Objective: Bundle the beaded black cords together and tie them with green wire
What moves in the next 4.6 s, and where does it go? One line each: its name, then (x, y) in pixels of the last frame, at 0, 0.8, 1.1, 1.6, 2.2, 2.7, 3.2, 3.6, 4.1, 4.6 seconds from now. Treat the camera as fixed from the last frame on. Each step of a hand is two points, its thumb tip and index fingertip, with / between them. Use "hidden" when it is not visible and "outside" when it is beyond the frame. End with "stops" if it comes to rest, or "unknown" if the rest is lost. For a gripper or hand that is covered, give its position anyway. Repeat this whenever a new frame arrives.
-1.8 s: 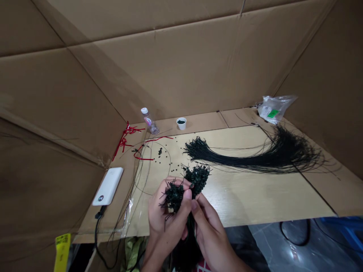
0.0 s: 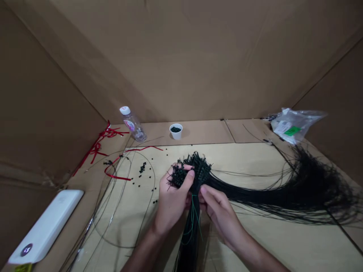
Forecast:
green-tied bundle of beaded black cords: (193, 208) (195, 217) (196, 219) (199, 224) (200, 220) (200, 221) (200, 222) (194, 254) hidden hidden
left hand: (194, 170)/(190, 170) (192, 174)/(190, 174) (193, 177)/(192, 179) (206, 188)/(200, 189) (207, 186)/(201, 182) (204, 182)/(200, 182) (192, 178)/(180, 160) (225, 248)/(219, 263) unknown
right hand: (200, 188)/(198, 203) (207, 185)/(205, 178) (209, 188)/(208, 176) (210, 191)/(214, 177) (206, 189)/(211, 172) (207, 190)/(212, 172) (207, 195)/(213, 173) (221, 218)/(229, 174) unknown

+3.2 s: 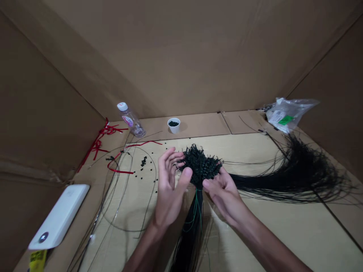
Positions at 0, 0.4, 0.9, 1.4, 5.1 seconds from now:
green-tied bundle of beaded black cords: (197, 204) (191, 218) outside outside outside
left hand: (188, 166)/(177, 152) (217, 220)/(213, 234) unknown
right hand: (203, 181)/(208, 162) (213, 196)/(221, 161) outside outside unknown

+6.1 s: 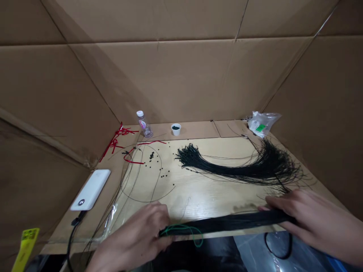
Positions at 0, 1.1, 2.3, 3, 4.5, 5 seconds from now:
green-tied bundle of beaded black cords: (221, 224) (207, 211) (214, 213) stops
single beaded black cord: (227, 180) (194, 172) (193, 182) (194, 185) (161, 189) (174, 207)
left hand: (174, 235)/(168, 236) (162, 216)/(163, 209) (186, 188)/(185, 174) (168, 197)/(168, 201) (59, 223)/(58, 220) (60, 243)/(60, 240)
right hand: (273, 212)/(266, 211) (193, 170)/(193, 175) (198, 182)/(198, 187) (223, 179)/(220, 184) (243, 175)/(239, 175) (270, 189)/(264, 190)

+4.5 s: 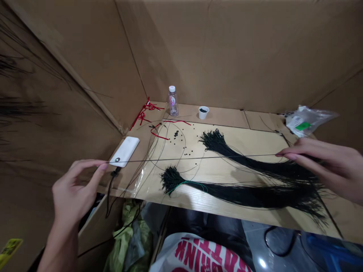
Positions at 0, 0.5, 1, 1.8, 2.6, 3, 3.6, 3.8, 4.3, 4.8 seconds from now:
green-tied bundle of beaded black cords: (230, 194) (230, 194) (230, 194) (230, 194) (230, 194) (230, 194) (228, 194) (227, 194) (228, 195) (219, 196)
single beaded black cord: (193, 158) (201, 177) (214, 192) (188, 181) (203, 205) (172, 190) (167, 169) (167, 168) (165, 168) (162, 162)
left hand: (107, 165)/(105, 163) (107, 181)/(105, 178) (137, 188)/(137, 188) (109, 176)/(108, 174) (201, 211)/(207, 209) (178, 191)/(181, 193) (180, 185)/(182, 185) (181, 184)/(183, 184) (183, 185)/(185, 183) (186, 187)/(187, 186)
right hand: (291, 159)/(283, 160) (307, 183)/(298, 183) (326, 202)/(315, 201) (273, 194)/(269, 194) (208, 214)/(202, 210) (194, 189)/(193, 181) (190, 184)/(188, 182) (191, 184)/(189, 182) (193, 185)/(190, 183) (196, 186)/(193, 183)

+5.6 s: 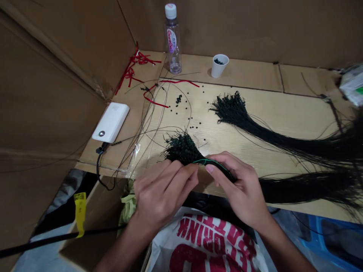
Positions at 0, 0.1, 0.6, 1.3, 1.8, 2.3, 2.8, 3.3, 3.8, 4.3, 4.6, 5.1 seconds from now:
green-tied bundle of beaded black cords: (233, 177) (233, 177) (235, 178) (236, 179) (237, 180) stops
single beaded black cord: (149, 134) (149, 133) (150, 132) (151, 131) (152, 130) (151, 131) (153, 130) stops
left hand: (194, 173)/(197, 171) (196, 172)/(197, 170) (199, 170)/(201, 170) (201, 171)/(203, 173) (201, 171)/(203, 172) (202, 171)/(205, 169) (204, 171)/(205, 169) (205, 171)/(206, 172) (205, 170)/(206, 172) (206, 169)/(205, 172) (206, 168)/(205, 172) (199, 165)/(201, 168)
right hand: (208, 166)/(206, 165) (209, 166)/(206, 165) (210, 166)/(207, 165) (211, 168)/(209, 166) (212, 168)/(211, 167) (212, 165)/(212, 167) (214, 164)/(213, 167) (214, 165)/(213, 166) (214, 166)/(213, 166) (214, 167)/(214, 165) (214, 166)/(214, 165) (211, 166)/(210, 164)

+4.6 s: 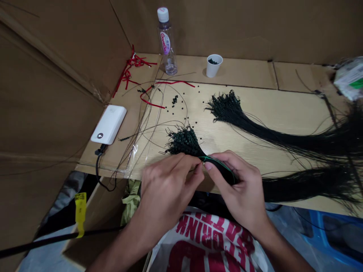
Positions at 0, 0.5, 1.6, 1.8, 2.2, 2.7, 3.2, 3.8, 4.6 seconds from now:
green-tied bundle of beaded black cords: (234, 178) (233, 176) (235, 173) (236, 173) (238, 175) (242, 172) (241, 166) (240, 166) (246, 165)
single beaded black cord: (149, 129) (149, 130) (154, 127) (154, 127) (157, 124) (161, 118) (163, 117) (164, 116) (171, 114)
left hand: (200, 167)/(199, 170) (193, 164)/(196, 166) (199, 161)/(202, 162) (201, 160)/(204, 161) (204, 169)/(210, 168) (209, 167)/(220, 162) (207, 165)/(213, 167) (204, 161)/(211, 166) (212, 156)/(217, 156)
right hand: (208, 164)/(208, 163) (205, 164)/(205, 163) (210, 161)/(210, 161) (211, 160)/(211, 160) (215, 157)/(216, 157) (219, 158)/(222, 149) (213, 158)/(219, 152) (213, 156)/(218, 152) (221, 154)/(223, 150)

